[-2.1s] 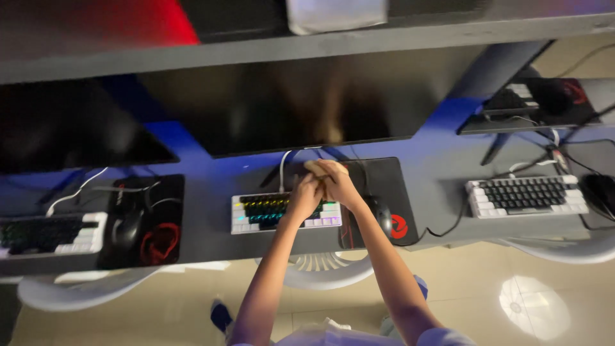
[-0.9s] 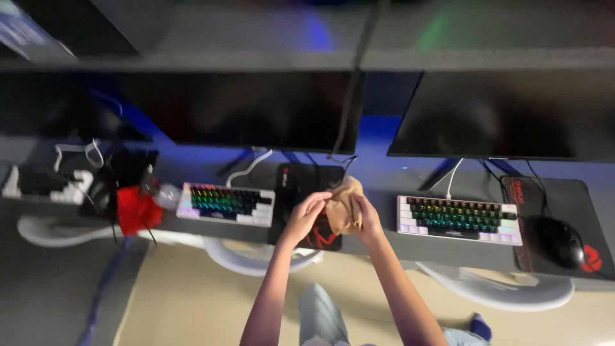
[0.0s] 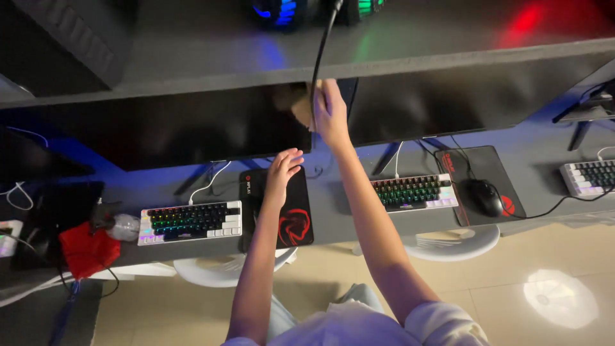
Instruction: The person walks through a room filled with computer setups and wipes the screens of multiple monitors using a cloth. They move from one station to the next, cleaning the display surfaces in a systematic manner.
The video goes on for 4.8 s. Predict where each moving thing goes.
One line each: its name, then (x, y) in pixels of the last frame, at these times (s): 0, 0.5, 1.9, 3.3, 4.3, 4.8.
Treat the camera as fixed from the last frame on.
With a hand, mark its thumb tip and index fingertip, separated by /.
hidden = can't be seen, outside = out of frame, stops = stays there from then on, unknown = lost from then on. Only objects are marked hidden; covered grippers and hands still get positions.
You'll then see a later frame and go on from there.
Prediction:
tan cleaning cloth: (307, 108) (323, 172) (396, 201) (283, 149) (238, 143) (190, 73)
left hand: (288, 155)/(296, 150) (284, 168)/(289, 165) (370, 210)/(376, 190) (229, 152)/(234, 146) (225, 150)/(235, 135) (217, 120)/(208, 112)
right hand: (320, 92)/(318, 84) (327, 157)/(324, 149) (405, 207)/(407, 201) (294, 142)/(282, 134) (234, 159)/(229, 147) (201, 103)/(176, 72)

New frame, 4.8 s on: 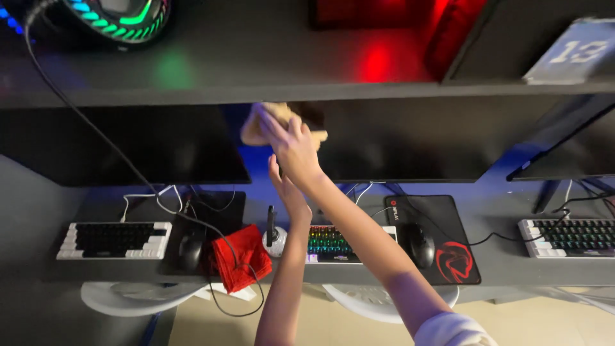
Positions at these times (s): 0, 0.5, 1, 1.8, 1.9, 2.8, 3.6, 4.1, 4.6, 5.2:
tan cleaning cloth: (274, 123) (320, 101) (463, 78) (396, 190) (403, 189) (314, 190) (362, 190) (357, 191) (356, 195) (362, 197)
left hand: (286, 165)/(275, 155) (348, 147)/(325, 119) (393, 161)/(387, 139) (331, 187)/(335, 182) (330, 187)/(337, 182) (294, 210)/(306, 201) (320, 203)/(317, 197) (320, 211)/(320, 205) (345, 219)/(347, 215) (372, 240)/(370, 224)
right hand: (278, 149)/(262, 122) (326, 117)/(327, 102) (473, 93)/(487, 59) (399, 191)/(413, 182) (406, 190)/(417, 182) (306, 204)/(310, 194) (359, 188)/(363, 182) (348, 190)/(346, 180) (357, 209)/(349, 193) (344, 183)/(352, 171)

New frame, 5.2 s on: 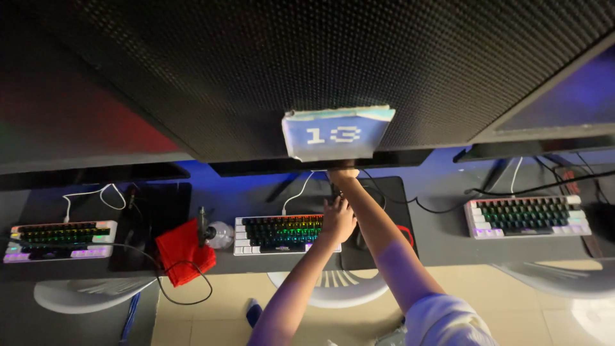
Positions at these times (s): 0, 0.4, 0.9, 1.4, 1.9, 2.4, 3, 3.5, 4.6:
tan cleaning cloth: (344, 173) (327, 183) (321, 206) (222, 260) (214, 247) (189, 182) (271, 198) (302, 244) (232, 245)
left hand: (356, 219)/(353, 202) (345, 223)/(342, 205) (312, 225)/(312, 219) (189, 294)/(190, 271) (140, 285)/(166, 272) (177, 220)/(193, 206) (220, 218)/(231, 212) (268, 301)/(286, 277) (209, 245)/(218, 235)
right hand: (323, 159)/(332, 145) (332, 193)/(327, 184) (339, 206)/(333, 196) (243, 243)/(232, 225) (223, 239)/(216, 228) (194, 170)/(188, 155) (275, 190)/(274, 184) (308, 252)/(302, 244) (245, 247)/(242, 240)

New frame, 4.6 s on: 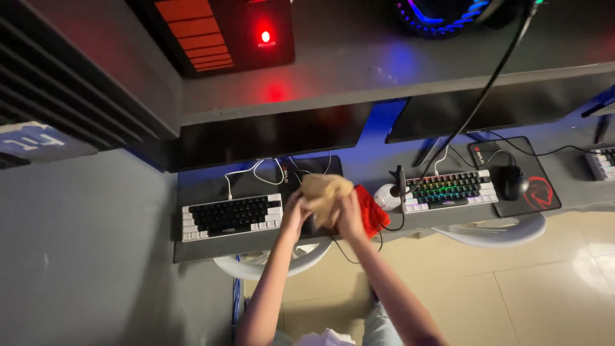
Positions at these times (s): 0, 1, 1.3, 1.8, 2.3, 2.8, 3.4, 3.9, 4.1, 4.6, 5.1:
tan cleaning cloth: (325, 195) (289, 163) (249, 163) (221, 169) (226, 167) (227, 163) (283, 155) (313, 150) (354, 151) (419, 136) (429, 44)
left hand: (301, 196)/(305, 189) (252, 183)/(257, 174) (242, 180)/(244, 176) (230, 184)/(224, 176) (220, 185)/(221, 175) (223, 174)/(232, 168) (268, 164)/(278, 159) (297, 156)/(307, 153) (319, 155)/(325, 151) (365, 146)/(370, 142) (362, 106)/(370, 93)
right hand: (342, 194)/(337, 189) (295, 157)/(287, 153) (256, 155)/(248, 155) (224, 184)/(225, 169) (225, 192)/(229, 157) (236, 174)/(231, 157) (287, 173)/(285, 153) (321, 167)/(317, 144) (358, 169)/(363, 142) (419, 150)/(430, 130) (391, 53)/(399, 37)

